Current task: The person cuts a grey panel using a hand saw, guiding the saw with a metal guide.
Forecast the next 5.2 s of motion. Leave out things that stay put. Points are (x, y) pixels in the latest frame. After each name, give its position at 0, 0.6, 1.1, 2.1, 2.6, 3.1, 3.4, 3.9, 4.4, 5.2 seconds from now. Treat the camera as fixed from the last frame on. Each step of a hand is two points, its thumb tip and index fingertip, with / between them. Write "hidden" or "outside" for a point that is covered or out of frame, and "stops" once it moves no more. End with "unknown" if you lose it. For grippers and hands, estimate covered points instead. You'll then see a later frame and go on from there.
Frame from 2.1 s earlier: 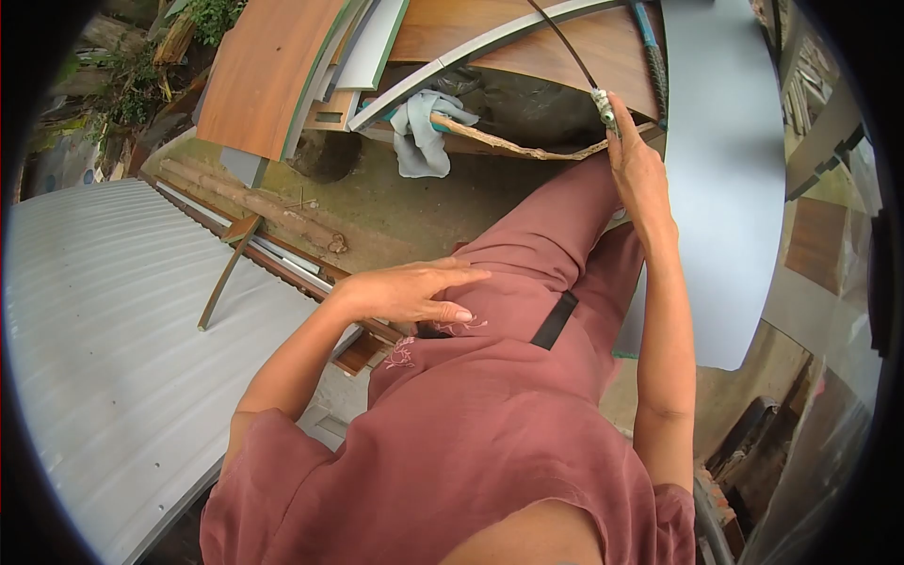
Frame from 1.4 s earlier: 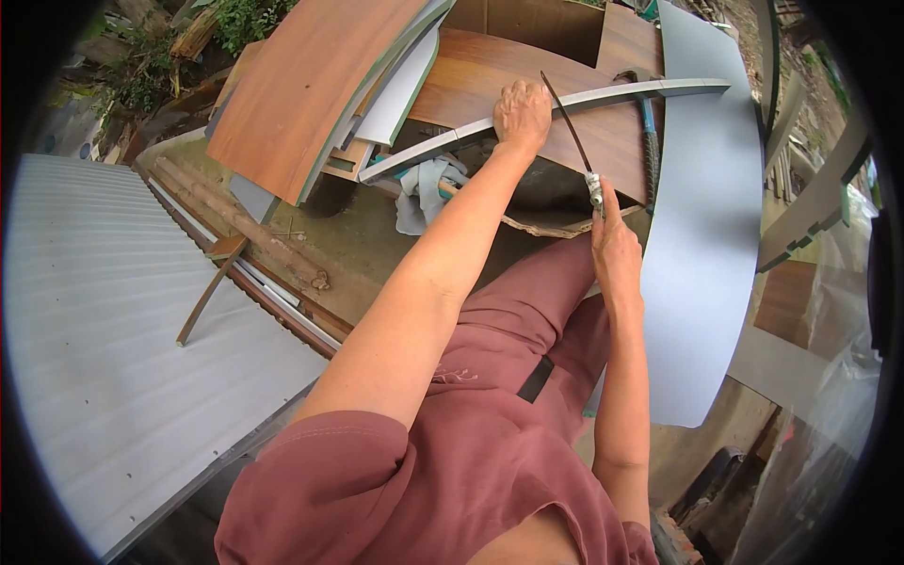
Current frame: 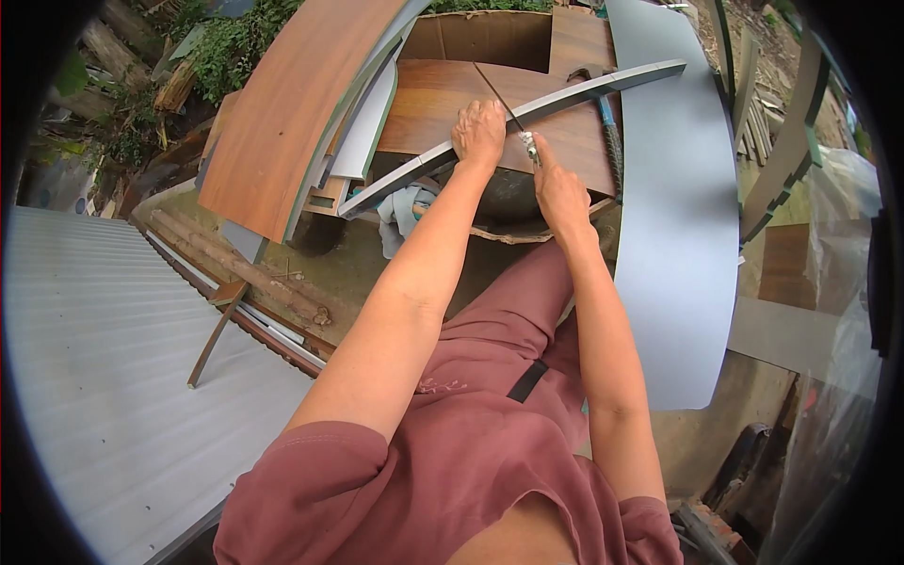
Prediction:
hand saw with taped handle: (517, 123) (518, 120) (529, 143) (527, 139) (513, 115) (525, 134) (524, 131) (515, 116) (533, 147) (524, 128)
right hand: (539, 168)/(541, 135) (537, 163)/(540, 129) (553, 199)/(555, 163) (546, 196)/(550, 160) (531, 156)/(535, 124) (548, 185)/(549, 149) (546, 188)/(548, 152) (538, 164)/(538, 132) (556, 205)/(559, 167) (546, 185)/(551, 150)

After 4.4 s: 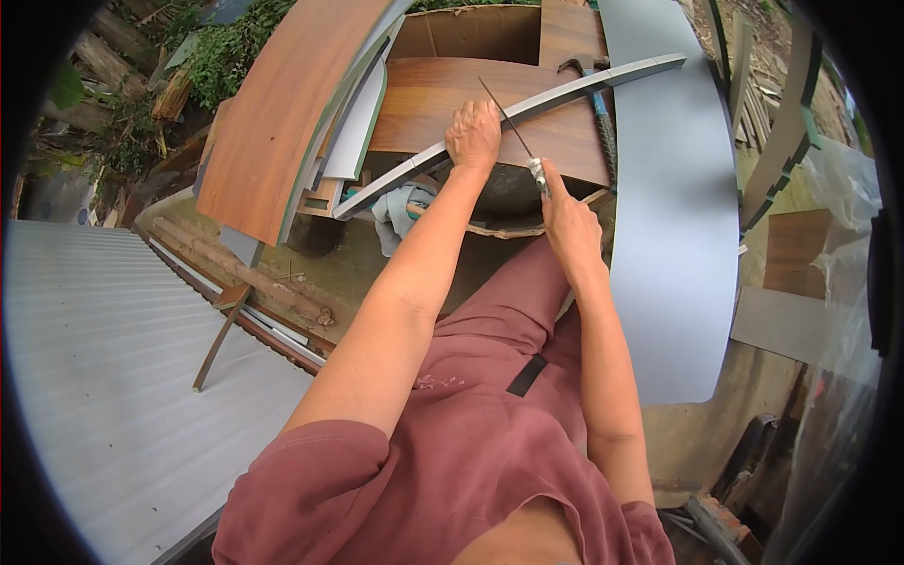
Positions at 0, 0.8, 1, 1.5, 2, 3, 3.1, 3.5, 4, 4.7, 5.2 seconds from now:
hand saw with taped handle: (521, 141) (512, 122) (518, 137) (510, 120) (531, 158) (518, 133) (531, 158) (516, 127) (535, 167) (538, 169) (516, 127)
left hand: (494, 105)/(485, 114) (492, 104)/(482, 114) (492, 104)/(484, 115) (494, 105)/(484, 115) (493, 106)/(483, 115) (493, 104)/(484, 114) (493, 103)/(484, 114) (494, 104)/(484, 114) (493, 104)/(482, 109) (490, 102)/(478, 106) (466, 96)/(470, 87)
right hand: (547, 199)/(549, 161) (536, 179)/(541, 143) (539, 198)/(542, 158) (533, 176)/(538, 138) (555, 223)/(562, 182) (539, 193)/(544, 155) (550, 226)/(558, 185) (540, 188)/(544, 150) (557, 236)/(563, 196) (559, 238)/(565, 194) (539, 188)/(543, 152)

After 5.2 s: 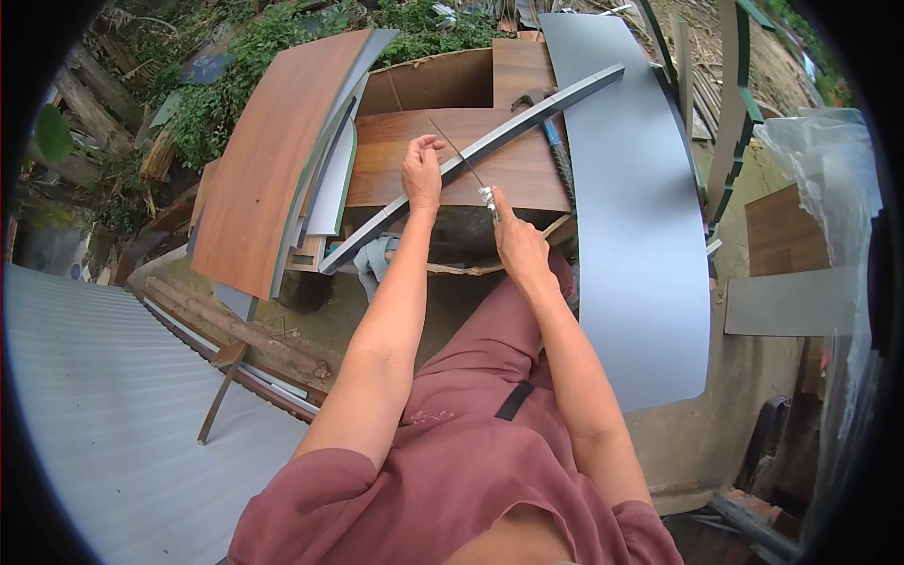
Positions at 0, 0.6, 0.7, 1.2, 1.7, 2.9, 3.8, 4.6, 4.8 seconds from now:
hand saw with taped handle: (472, 171) (471, 171) (473, 172) (531, 155) (526, 148) (549, 195) (527, 156) (523, 152) (547, 186)
long narrow grey panel strip: (469, 155) (469, 155) (469, 155) (516, 143) (508, 145) (501, 146) stops
left hand: (426, 148)/(429, 138) (412, 142)/(418, 133) (431, 166)/(410, 144) (491, 161)/(469, 139) (475, 135)/(461, 142) (470, 139)/(456, 142) (468, 138)/(455, 136) stops
right hand: (500, 224)/(500, 190) (502, 225)/(500, 190) (500, 224)/(501, 189) (552, 207)/(554, 173) (555, 194)/(554, 162) (578, 252)/(579, 213) (555, 204)/(555, 173) (551, 196)/(550, 165) (579, 242)/(576, 206)

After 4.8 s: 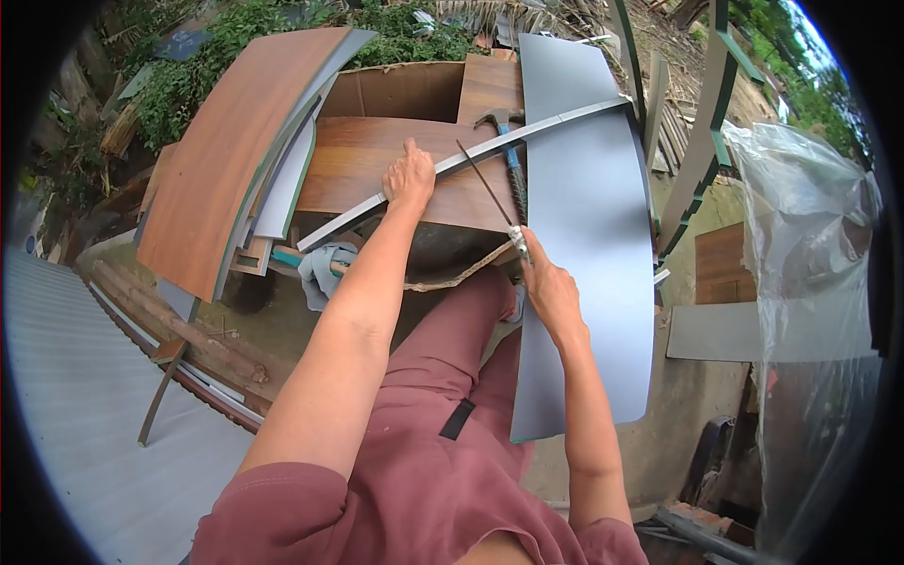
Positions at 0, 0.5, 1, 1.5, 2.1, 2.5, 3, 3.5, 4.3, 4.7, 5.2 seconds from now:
hand saw with taped handle: (501, 209) (513, 239) (509, 287) (547, 307) (518, 279) (511, 254) (498, 230) (489, 201) (491, 224) (489, 197) (489, 179)
long narrow grey panel strip: (460, 158) (456, 161) (460, 161) (477, 168) (478, 166) (482, 160) stops
left hand: (422, 154)/(410, 148) (424, 157)/(413, 153) (450, 178)/(443, 161) (453, 181)/(449, 161) (464, 175)/(459, 156) (475, 138)/(459, 147) stops
right hand: (528, 268)/(529, 231) (546, 300)/(548, 261) (525, 359)/(537, 320) (548, 380)/(565, 344) (515, 353)/(536, 315) (510, 320)/(529, 282) (498, 298)/(514, 259) (491, 257)/(501, 221) (491, 292)/(503, 253) (489, 256)/(499, 220) (488, 232)/(498, 194)

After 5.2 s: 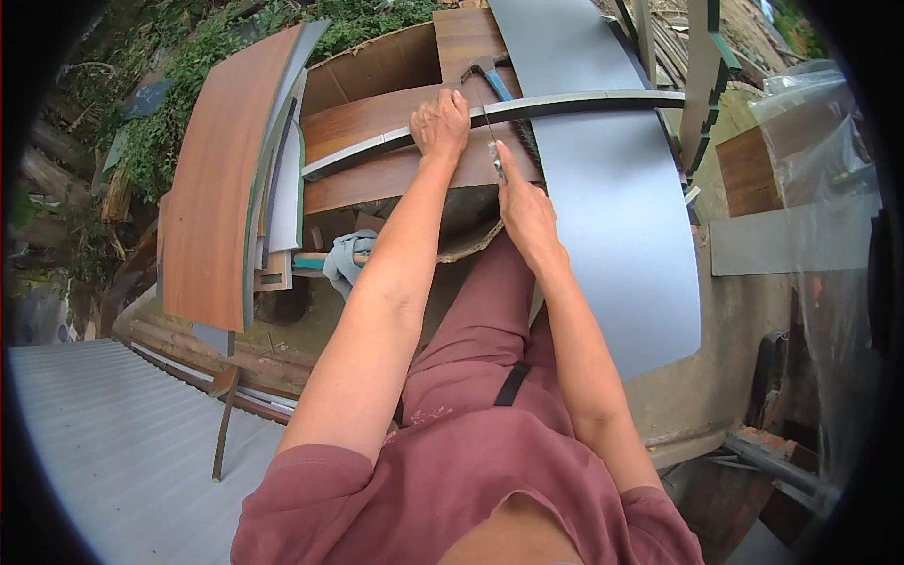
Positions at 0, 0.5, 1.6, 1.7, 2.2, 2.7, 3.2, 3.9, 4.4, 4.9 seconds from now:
hand saw with taped handle: (490, 131) (511, 160) (495, 138) (503, 159) (496, 146) (511, 167) (508, 153) (498, 146) (507, 155) (506, 167)
right hand: (503, 186)/(504, 144) (528, 223)/(529, 181) (508, 184)/(507, 143) (519, 222)/(519, 180) (512, 198)/(512, 155) (528, 229)/(530, 184) (526, 211)/(526, 167) (513, 200)/(513, 159) (523, 214)/(523, 172) (518, 233)/(522, 187)

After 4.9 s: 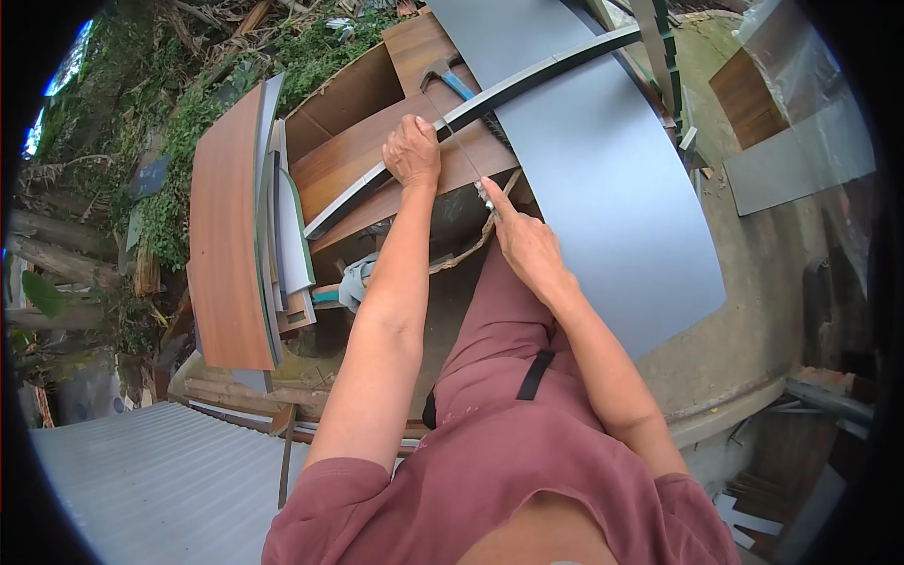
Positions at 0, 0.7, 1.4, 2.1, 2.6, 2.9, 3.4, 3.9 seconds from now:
hand saw with taped handle: (470, 164) (468, 171) (457, 149) (460, 148) (470, 167) (453, 140) (454, 140) (470, 165)
right hand: (501, 225)/(491, 178) (502, 226)/(490, 182) (487, 193)/(474, 150) (485, 193)/(476, 149) (502, 220)/(490, 176) (481, 184)/(469, 144) (481, 185)/(470, 146) (498, 216)/(488, 173)

